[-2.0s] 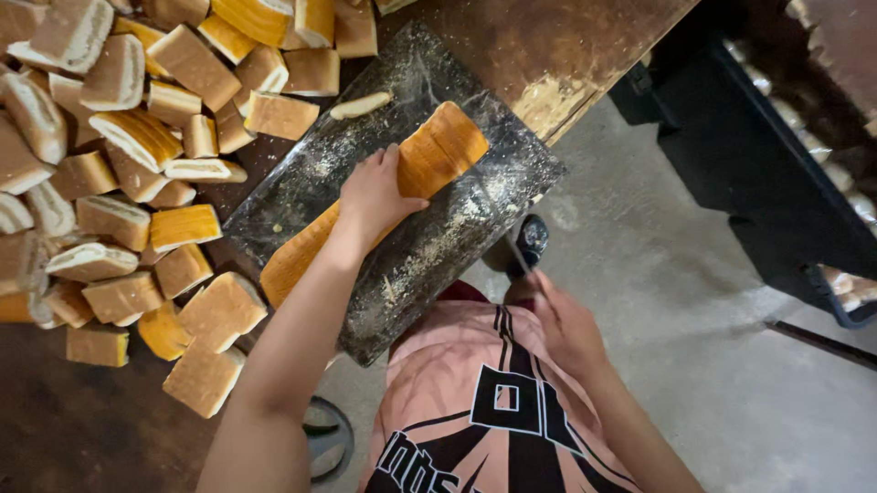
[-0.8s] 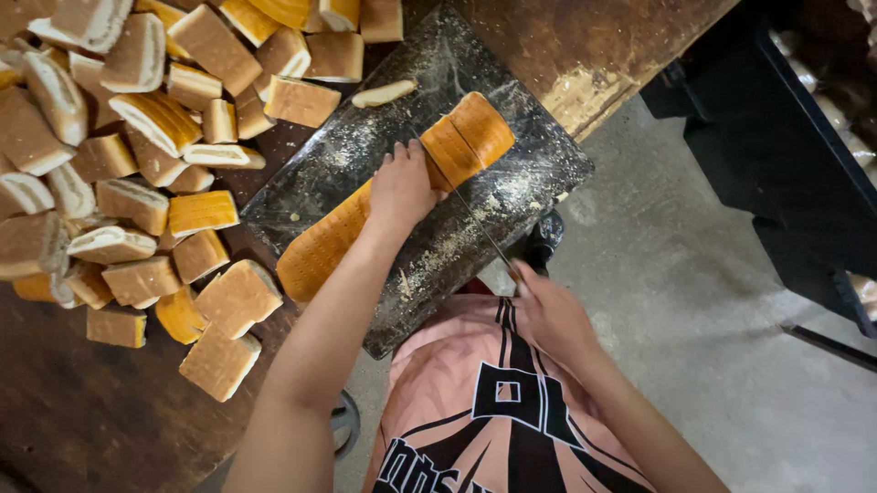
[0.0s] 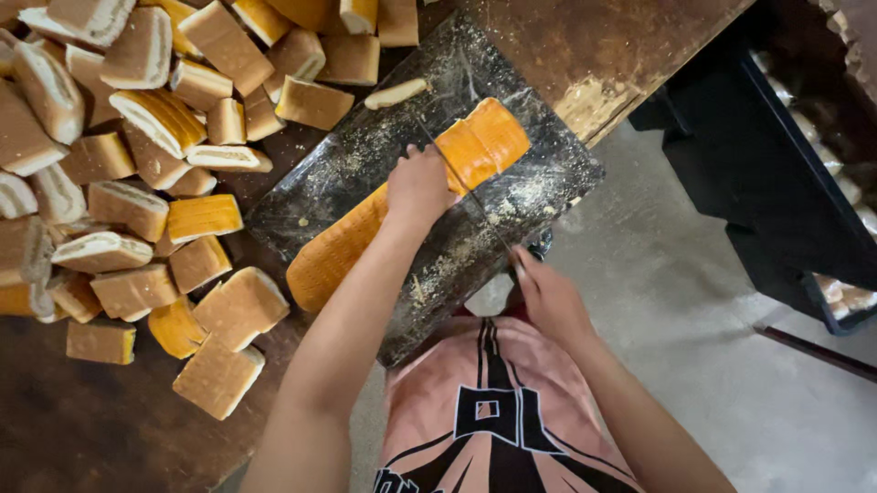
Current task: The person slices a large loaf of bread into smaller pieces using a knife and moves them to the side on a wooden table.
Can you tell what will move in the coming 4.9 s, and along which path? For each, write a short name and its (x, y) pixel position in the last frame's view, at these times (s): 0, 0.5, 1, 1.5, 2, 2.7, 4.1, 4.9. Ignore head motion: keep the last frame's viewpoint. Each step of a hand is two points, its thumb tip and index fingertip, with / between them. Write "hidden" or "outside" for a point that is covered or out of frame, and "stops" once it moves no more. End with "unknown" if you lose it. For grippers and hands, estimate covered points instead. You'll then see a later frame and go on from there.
long serrated knife with wooden handle: (480, 208) (524, 278) (495, 238) (480, 243) (469, 224) (448, 199) (465, 255) (448, 235)
left hand: (454, 196)/(428, 155) (458, 187)/(434, 154) (442, 209)/(415, 147) (445, 209)/(417, 149) (437, 207)/(413, 161) (432, 197)/(414, 164) (427, 232)/(396, 172) (418, 224)/(395, 179)
right hand: (523, 275)/(518, 249) (579, 359)/(574, 334) (531, 305)/(529, 276) (517, 306)/(515, 276) (511, 294)/(506, 268) (487, 259)/(485, 238) (502, 321)/(499, 294) (492, 299)/(485, 279)

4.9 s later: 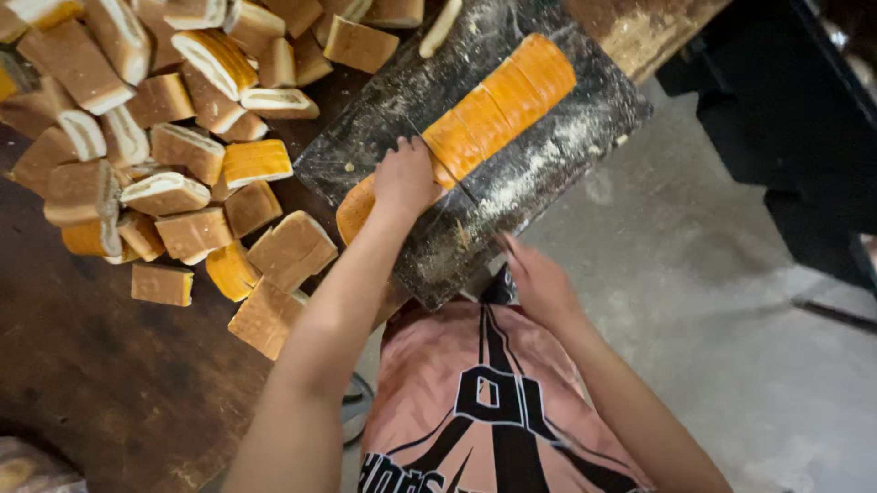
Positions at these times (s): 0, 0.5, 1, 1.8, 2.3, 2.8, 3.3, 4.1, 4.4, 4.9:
long serrated knife with wooden handle: (467, 196) (481, 233) (499, 253) (459, 236) (450, 242) (445, 229) (432, 209) (498, 293) (536, 264) (575, 254)
left hand: (438, 187)/(413, 142) (437, 196)/(415, 147) (441, 189)/(416, 148) (416, 226)/(387, 168) (414, 223)/(384, 167) (409, 221)/(385, 167) (404, 206)/(388, 165) (404, 204)/(388, 164) (409, 200)/(374, 141) (409, 160)/(401, 141)
right hand: (513, 260)/(506, 240) (524, 294)/(517, 268) (546, 329)/(543, 305) (494, 295)/(491, 269) (491, 303)/(488, 275) (484, 289)/(481, 263) (475, 267)/(470, 246) (545, 367)/(541, 339) (565, 346)/(562, 324) (575, 346)/(578, 320)

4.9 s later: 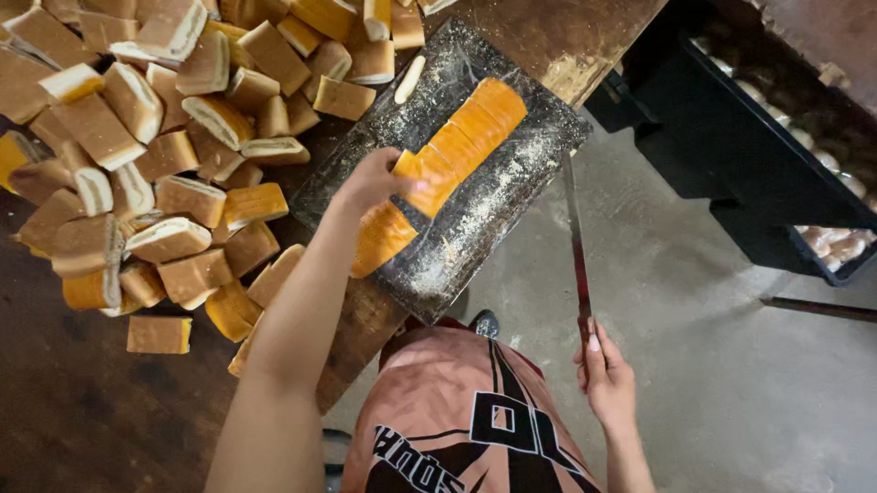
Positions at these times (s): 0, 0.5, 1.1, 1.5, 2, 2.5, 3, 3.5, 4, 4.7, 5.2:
long serrated knife with wooden handle: (578, 260) (586, 246) (499, 206) (559, 214) (673, 318) (670, 260) (569, 223) (658, 283) (615, 242) (551, 239) (477, 258)
bunch of orange bread slices: (417, 181) (462, 183) (170, 308) (228, 332) stops
bunch of orange bread slices: hidden (485, 130) (485, 130) (485, 130) (485, 155) (469, 148) (129, 283) (164, 293) stops
short rounded orange bread piece: hidden (502, 106) (502, 106) (502, 106) (502, 106) (502, 106) (502, 106) (541, 114) (290, 82) hidden hidden
large rounded orange bread chunk: (380, 238) (380, 238) (380, 238) (380, 238) (380, 238) (380, 238) (380, 238) (380, 238) (380, 238) (408, 219) (425, 218)
left hand: (424, 188)/(413, 175) (467, 206)/(455, 167) (215, 304)/(163, 310) (344, 222)/(305, 193) (502, 139)/(459, 119) (469, 146)/(442, 120) (216, 285)/(162, 269) (558, 116)/(509, 83) (313, 101)/(282, 83) (417, 249)/(390, 200) (394, 279)/(351, 226)
right hand: (591, 344)/(589, 321) (592, 330)/(589, 309) (527, 299)/(524, 276) (571, 305)/(571, 281) (636, 400)/(639, 378) (645, 347)/(641, 329) (576, 302)/(576, 279) (621, 373)/(625, 352) (600, 324)/(600, 305) (565, 312)/(562, 293) (520, 313)/(512, 290)

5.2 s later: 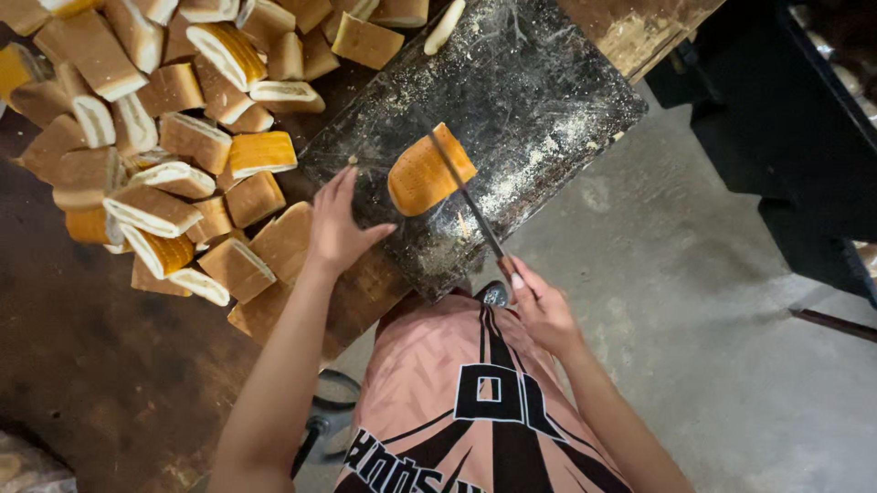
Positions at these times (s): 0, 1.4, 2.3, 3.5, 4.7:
long serrated knife with wooden handle: (480, 219) (459, 224) (458, 218) (456, 219) (443, 254)
left hand: (391, 230)/(351, 168) (426, 212)/(400, 154) (423, 205)/(399, 153) (427, 199)/(402, 158) (402, 216)/(385, 182)
right hand: (515, 282)/(511, 257) (493, 286)/(492, 256) (492, 285)/(492, 254) (495, 273)/(490, 252) (479, 307)/(478, 281)

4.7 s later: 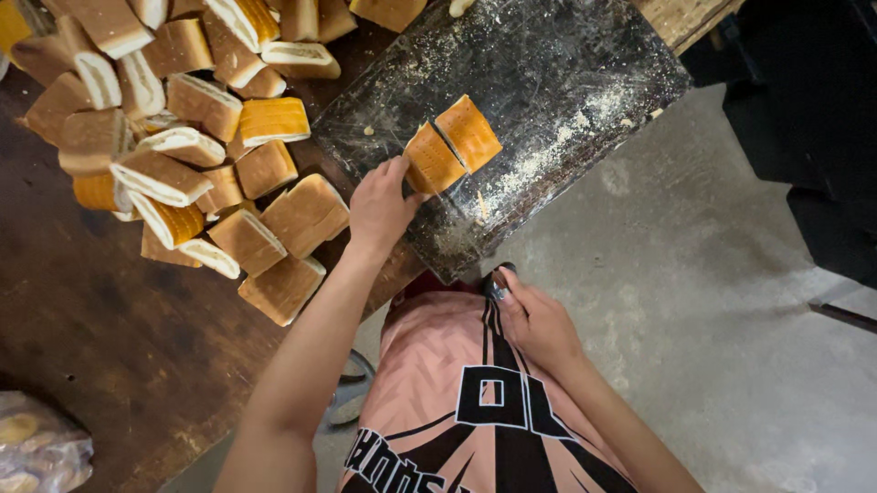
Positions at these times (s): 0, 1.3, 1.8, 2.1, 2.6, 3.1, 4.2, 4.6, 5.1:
long serrated knife with wooden handle: (466, 240) (468, 238) (460, 214) (477, 243) (438, 199) (526, 267) (828, 207) (867, 141) outside
pair of orange bread slices: (451, 145) (451, 145) (451, 145) (451, 145) (451, 145) (451, 145) (451, 145) (451, 145) (396, 195)
thin bread heel: hidden (414, 182) (419, 179) (422, 186) (420, 184) (401, 175) (474, 147) outside outside
left hand: (423, 198)/(406, 162) (416, 192)/(403, 174) (407, 187)/(402, 176) (410, 190)/(402, 179) (401, 187)/(400, 179) (393, 199)/(384, 188) (473, 160)/(468, 129) (665, 19)/outside (425, 202)/(365, 174)
right hand: (503, 297)/(502, 269) (513, 293)/(506, 264) (503, 272)/(495, 243) (519, 290)/(510, 263) (484, 258)/(479, 232) (585, 349)/(579, 324) (806, 311)/(803, 282) (846, 262)/(824, 245) outside

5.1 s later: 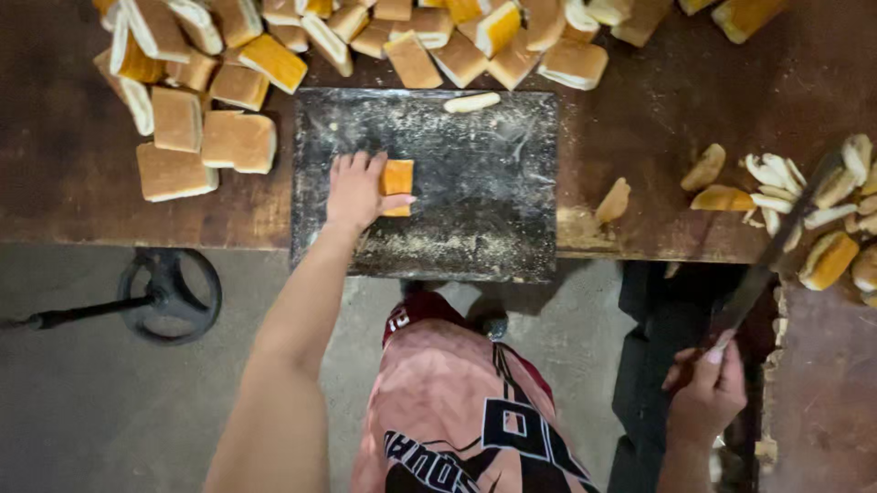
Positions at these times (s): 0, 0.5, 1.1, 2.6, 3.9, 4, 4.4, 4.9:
long serrated knife with wooden handle: (767, 260) (680, 245) (624, 273) (587, 241) (598, 261) (598, 259) (642, 252) hidden
pair of orange bread slices: (384, 188) (412, 202) outside hidden hidden hidden hidden hidden
thin bread heel: (612, 201) (612, 201) (612, 201) (612, 201) (612, 201) (612, 201) (612, 201) (590, 194)
narrow pale bread sliver: (471, 103) (471, 103) (471, 103) (520, 98) (454, 29) (445, 49) (422, 182) (422, 182)
left hand: (413, 204)/(383, 153) (422, 205)/(410, 170) outside (503, 106)/(504, 95) (457, 36)/(460, 15) (456, 69)/(452, 50) (331, 149)/(314, 139) (296, 236)/(283, 247)
right hand: (712, 345)/(708, 325) (632, 323)/(631, 304) (585, 332)/(593, 319) (553, 314)/(576, 322) (543, 331)/(561, 336) (546, 329)/(562, 334) (613, 264)/(628, 268) (600, 204)/(620, 204)

